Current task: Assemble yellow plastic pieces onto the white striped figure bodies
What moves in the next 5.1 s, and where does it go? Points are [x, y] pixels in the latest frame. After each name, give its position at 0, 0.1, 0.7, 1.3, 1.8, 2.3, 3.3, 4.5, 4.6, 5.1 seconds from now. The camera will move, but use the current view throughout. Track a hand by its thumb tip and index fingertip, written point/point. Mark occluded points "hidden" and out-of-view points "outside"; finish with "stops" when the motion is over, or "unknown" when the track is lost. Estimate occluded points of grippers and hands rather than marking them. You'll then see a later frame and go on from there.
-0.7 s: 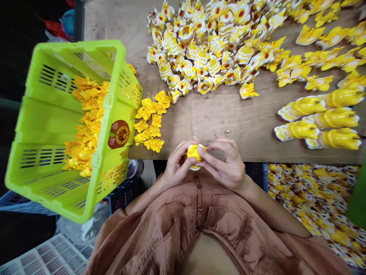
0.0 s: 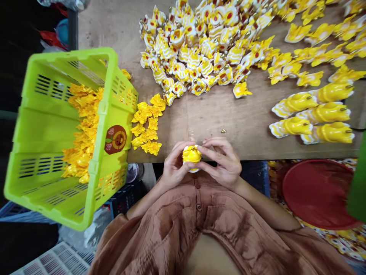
left hand: [194, 165]/[194, 145] [195, 165]/[194, 145] [191, 166]/[195, 146] [195, 170]/[196, 147] [196, 165]/[196, 146] [196, 164]/[197, 147] [191, 166]/[193, 145] [194, 158]/[194, 141] [194, 157]/[195, 139] [185, 146]/[197, 138]
right hand: [195, 162]/[196, 150] [196, 161]/[196, 148] [194, 166]/[190, 143] [196, 165]/[193, 146] [195, 167]/[194, 151] [197, 165]/[196, 152] [194, 164]/[188, 143] [196, 158]/[197, 141] [197, 158]/[193, 147] [198, 155]/[195, 142]

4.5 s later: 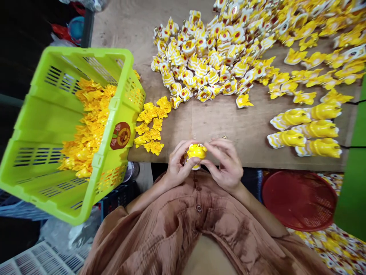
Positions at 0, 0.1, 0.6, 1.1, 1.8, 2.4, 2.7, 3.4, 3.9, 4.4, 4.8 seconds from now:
yellow and white striped figure: [196, 154] [196, 152] [197, 155] [195, 155] [195, 154] [196, 155] [195, 155] [198, 156] [201, 155] [203, 159] [219, 135]
left hand: [198, 159]/[199, 143] [198, 158]/[200, 140] [190, 147]/[200, 140] [189, 146]/[200, 140] [199, 156]/[202, 140] [199, 159]/[202, 140] [200, 157]/[203, 142] [196, 156]/[202, 145] [199, 160]/[204, 146] [205, 164]/[210, 152] [232, 122]/[231, 122]
right hand: [200, 159]/[203, 142] [199, 160]/[199, 148] [201, 156]/[201, 143] [199, 158]/[196, 147] [200, 159]/[197, 149] [201, 160]/[198, 150] [200, 160]/[197, 149] [199, 161]/[206, 136] [202, 159]/[198, 142] [204, 163]/[203, 145] [318, 158]/[364, 143]

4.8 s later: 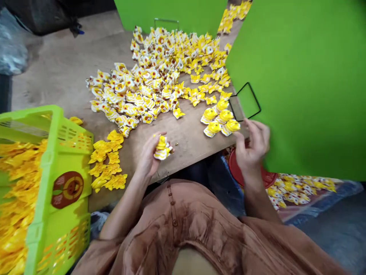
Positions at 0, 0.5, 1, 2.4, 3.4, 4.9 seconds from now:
yellow and white striped figure: [162, 147] [233, 166] hidden hidden hidden hidden
yellow and white striped figure: [231, 127] [247, 164] [252, 173] hidden hidden hidden
yellow and white striped figure: [213, 128] [213, 128] [213, 128] [255, 173] hidden hidden
yellow and white striped figure: [225, 116] [225, 116] [225, 116] [261, 175] hidden hidden
yellow and white striped figure: [209, 115] [209, 115] [209, 115] [209, 115] [253, 172] hidden
yellow and white striped figure: [221, 105] [221, 105] [221, 105] [221, 105] [262, 180] hidden
left hand: [163, 136]/[169, 135] [246, 167]/[237, 166] unknown
right hand: [224, 137]/[234, 120] [245, 165]/[249, 160] [256, 168]/[253, 166] [253, 173]/[251, 169] [261, 175]/[258, 171] [160, 150]/[156, 131]

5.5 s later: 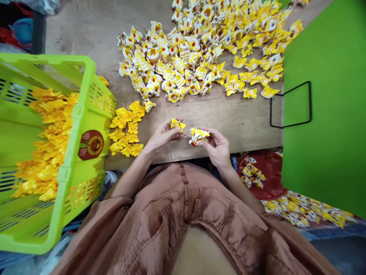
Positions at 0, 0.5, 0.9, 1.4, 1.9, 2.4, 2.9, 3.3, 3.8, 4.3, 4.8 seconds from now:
white striped figure body: [198, 137] [186, 144] [182, 141] [161, 147] [150, 149] [152, 150] [160, 147] [170, 147] [169, 149] stops
yellow winged plastic piece: [178, 125] [182, 127] [180, 128] [156, 138] [147, 141] [148, 142] [158, 138] [166, 139] [168, 141] [169, 145] [169, 147]
yellow plastic cap piece: hidden hidden hidden hidden [152, 118] [169, 123] [183, 127] [169, 138] [167, 137] [168, 141] [169, 142]
left hand: [183, 126]/[182, 120] [180, 128]/[185, 125] [179, 131]/[182, 125] [155, 136]/[159, 136] [142, 140]/[149, 138] [140, 141]/[150, 135] [149, 138]/[160, 133] [161, 136]/[168, 132] [166, 141]/[170, 130] [166, 147]/[170, 132] [168, 148]/[172, 136]
right hand: [197, 142]/[199, 130] [190, 148]/[183, 138] [188, 147]/[181, 137] [160, 145]/[148, 131] [158, 118]/[155, 120] [166, 120]/[168, 125] [185, 129]/[181, 126] [175, 146]/[167, 145] [171, 148]/[165, 148] [169, 148]/[167, 133] [169, 150]/[168, 134]

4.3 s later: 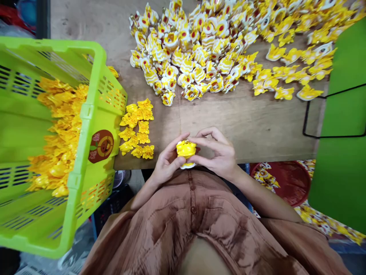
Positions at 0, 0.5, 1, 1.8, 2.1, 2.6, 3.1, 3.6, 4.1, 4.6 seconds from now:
white striped figure body: [186, 159] [187, 159] [235, 142] [287, 126] stops
yellow winged plastic piece: [186, 152] [187, 154] [240, 138] [294, 124] stops
yellow plastic cap piece: [186, 147] [188, 150] [246, 136] [302, 123] stops
white striped figure body: hidden hidden hidden hidden [220, 88] [223, 135] [209, 151] [206, 147] [205, 146] [189, 147]
yellow winged plastic piece: hidden hidden hidden [204, 118] [183, 122] [195, 126] [206, 132] [206, 132] [204, 131] [185, 134]
left hand: [185, 156]/[187, 136] [188, 157]/[191, 142] [228, 144]/[228, 115] [210, 126]/[207, 117] [185, 126]/[179, 112] [201, 128]/[198, 116] [204, 131]/[208, 127] [204, 137]/[206, 126] [204, 139]/[204, 126] [188, 139]/[185, 129]
right hand: [187, 156]/[186, 139] [188, 160]/[187, 140] [241, 143]/[246, 126] [232, 92]/[222, 83] [218, 93]/[215, 80] [225, 137]/[226, 120] [219, 156]/[213, 149] [216, 153]/[210, 144] [213, 153]/[205, 143] [195, 157]/[182, 147]

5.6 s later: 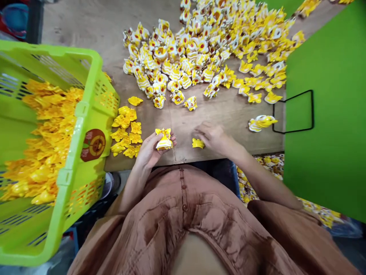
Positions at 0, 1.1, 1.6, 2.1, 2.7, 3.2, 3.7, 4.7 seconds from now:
white striped figure body: [164, 143] [187, 154] [188, 154] [188, 155] [188, 155] [187, 154] [220, 141] [252, 128]
yellow winged plastic piece: [164, 134] [188, 146] [188, 147] [188, 149] [188, 149] [188, 150] [224, 138] [258, 127]
yellow plastic cap piece: [198, 143] [189, 143] [189, 143] [189, 144] [189, 144] [189, 147] [228, 136] [263, 126]
left hand: [164, 133]/[168, 131] [187, 140]/[193, 136] [189, 149]/[191, 133] [191, 153]/[192, 134] [188, 155]/[191, 138] [188, 156]/[192, 140] [215, 141]/[216, 123] [186, 115]/[185, 106]
right hand: [195, 135]/[192, 134] [190, 151]/[187, 141] [192, 152]/[192, 139] [192, 153]/[191, 146] [191, 152]/[197, 139] [188, 155]/[188, 140] [223, 142]/[229, 131] [192, 135]/[187, 128]

